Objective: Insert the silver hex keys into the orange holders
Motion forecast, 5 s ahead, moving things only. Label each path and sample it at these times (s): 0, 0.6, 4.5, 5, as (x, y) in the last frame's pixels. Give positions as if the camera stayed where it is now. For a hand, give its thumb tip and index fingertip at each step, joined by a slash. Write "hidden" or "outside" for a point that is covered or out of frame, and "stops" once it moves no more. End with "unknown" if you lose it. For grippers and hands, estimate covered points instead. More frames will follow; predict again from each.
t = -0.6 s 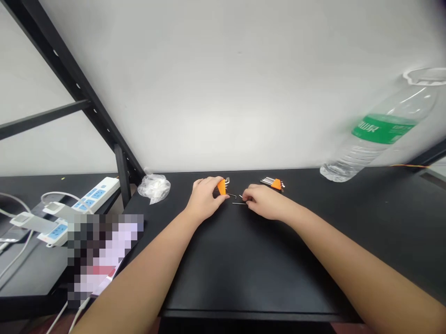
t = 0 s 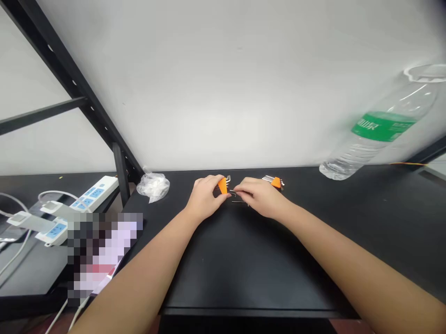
right hand: (241, 192)/(234, 195) (240, 191)/(237, 197) (261, 184)/(258, 181) (253, 207)/(251, 208)

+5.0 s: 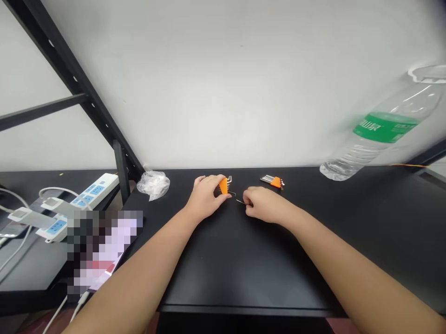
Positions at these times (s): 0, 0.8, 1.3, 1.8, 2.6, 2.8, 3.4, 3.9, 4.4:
small silver hex key: (240, 201) (235, 191) (232, 192) hidden hidden hidden hidden hidden hidden
bunch of silver hex keys: (229, 180) (231, 179) (231, 181) (226, 180) (229, 180) (229, 182) (230, 183) (235, 189) (237, 191)
left hand: (230, 195)/(228, 180) (230, 195)/(228, 180) (229, 196)/(228, 181) (225, 193)/(225, 179) (230, 196)/(228, 181) (230, 196)/(227, 181) (232, 199)/(227, 183) (235, 201)/(234, 185) (236, 204)/(236, 188)
right hand: (252, 208)/(251, 208) (246, 196)/(244, 201) (242, 194)/(234, 196) (235, 191)/(234, 189) (245, 201)/(245, 204) (245, 200)/(245, 203) (243, 194)/(237, 198) (233, 199)/(237, 198) (238, 185)/(236, 187)

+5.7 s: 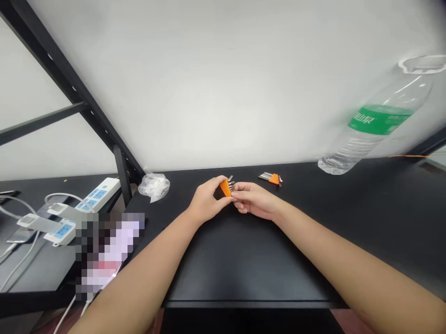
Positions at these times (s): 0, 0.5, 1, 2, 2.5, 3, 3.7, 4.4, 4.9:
orange hex key holder: (226, 187) (222, 190) (210, 186) (207, 182) stops
orange hex key holder: (274, 178) (279, 178) (246, 190) (222, 197) (226, 199) (228, 200) (229, 204) (225, 200) (224, 201)
bunch of silver hex keys: (266, 175) (249, 184) (238, 190) (218, 200) (222, 200) (231, 202) (235, 200) (248, 196) (247, 196)
bunch of silver hex keys: (231, 185) (228, 189) (214, 185) (200, 182) stops
left hand: (233, 199)/(230, 184) (229, 201)/(228, 185) (217, 193)/(214, 177) (226, 202)/(226, 190) (231, 204)/(232, 192) (231, 207)/(231, 192) (232, 206)/(229, 206) (226, 203)/(228, 197) (224, 203)/(228, 196)
right hand: (233, 196)/(236, 198) (244, 182)/(247, 186) (253, 189)/(245, 180) (232, 198)/(229, 199) (229, 194)/(228, 193) (236, 193)/(232, 187) (242, 194)/(235, 186) (258, 184)/(247, 181) (262, 183)/(252, 180)

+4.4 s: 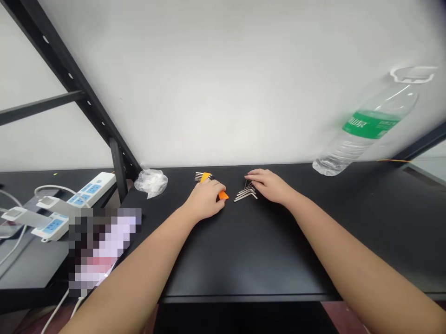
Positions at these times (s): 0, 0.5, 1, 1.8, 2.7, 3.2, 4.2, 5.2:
orange hex key holder: (205, 177) (205, 177) (205, 177) (205, 177) (205, 177) (204, 178) (223, 190) (212, 187)
orange hex key holder: (223, 196) (221, 196) (222, 194) (222, 195) (222, 197) (223, 210) stops
bunch of silver hex keys: (245, 193) (244, 193) (244, 192) (245, 195) (248, 191) (253, 189) (264, 186) (264, 186)
bunch of silver hex keys: (199, 176) (199, 176) (199, 176) (199, 176) (199, 176) (209, 178) (228, 188) (219, 187)
left hand: (224, 199)/(226, 193) (222, 199)/(225, 192) (223, 199)/(226, 193) (223, 199)/(226, 193) (222, 204)/(230, 190) (201, 187)/(207, 170) (230, 200)/(227, 191) (219, 196)/(214, 191)
right hand: (255, 181)/(244, 178) (258, 180)/(249, 177) (255, 183)/(242, 182) (252, 189)/(246, 188) (259, 194)/(249, 189) (257, 186)/(249, 181) (225, 196)/(226, 185) (226, 187)/(222, 183)

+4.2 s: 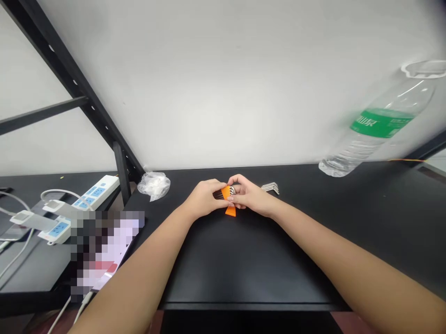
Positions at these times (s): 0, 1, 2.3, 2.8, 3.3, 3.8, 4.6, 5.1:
orange hex key holder: (226, 192) (215, 189) (212, 190) (211, 191) (211, 192) (198, 190) stops
bunch of silver hex keys: (231, 191) (222, 189) (219, 190) (213, 190) stops
left hand: (233, 203)/(230, 193) (222, 198)/(217, 193) (220, 197)/(214, 189) (218, 194)/(214, 189) (216, 198)/(214, 191) (201, 194)/(202, 187) (199, 197)/(204, 186) (203, 199)/(206, 185)
right hand: (228, 198)/(229, 187) (229, 189)/(225, 184) (225, 192)/(220, 186) (223, 208)/(215, 192) (222, 212)/(217, 195) (224, 208)/(217, 196) (223, 194)/(220, 188) (227, 192)/(222, 190)

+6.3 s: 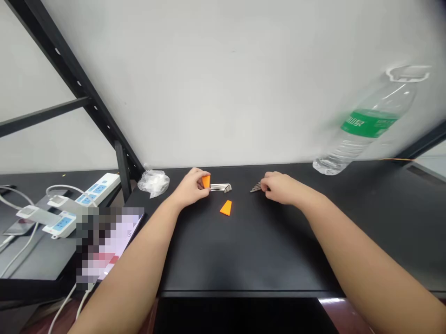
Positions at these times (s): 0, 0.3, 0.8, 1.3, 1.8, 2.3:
orange hex key holder: (206, 181) (218, 183) (225, 186) (225, 186) (224, 186) (229, 195)
long silver hex key: (259, 188) (258, 191) (246, 184) (239, 180) (238, 180) (226, 189)
left hand: (210, 191)/(212, 177) (222, 192)/(223, 179) (229, 187)/(228, 180) (230, 186)/(229, 180) (230, 185)/(228, 180) (235, 196)/(228, 190)
right hand: (271, 193)/(269, 196) (270, 192)/(266, 192) (255, 188)/(254, 189) (247, 182)/(248, 185) (248, 182)/(247, 185) (239, 192)/(227, 193)

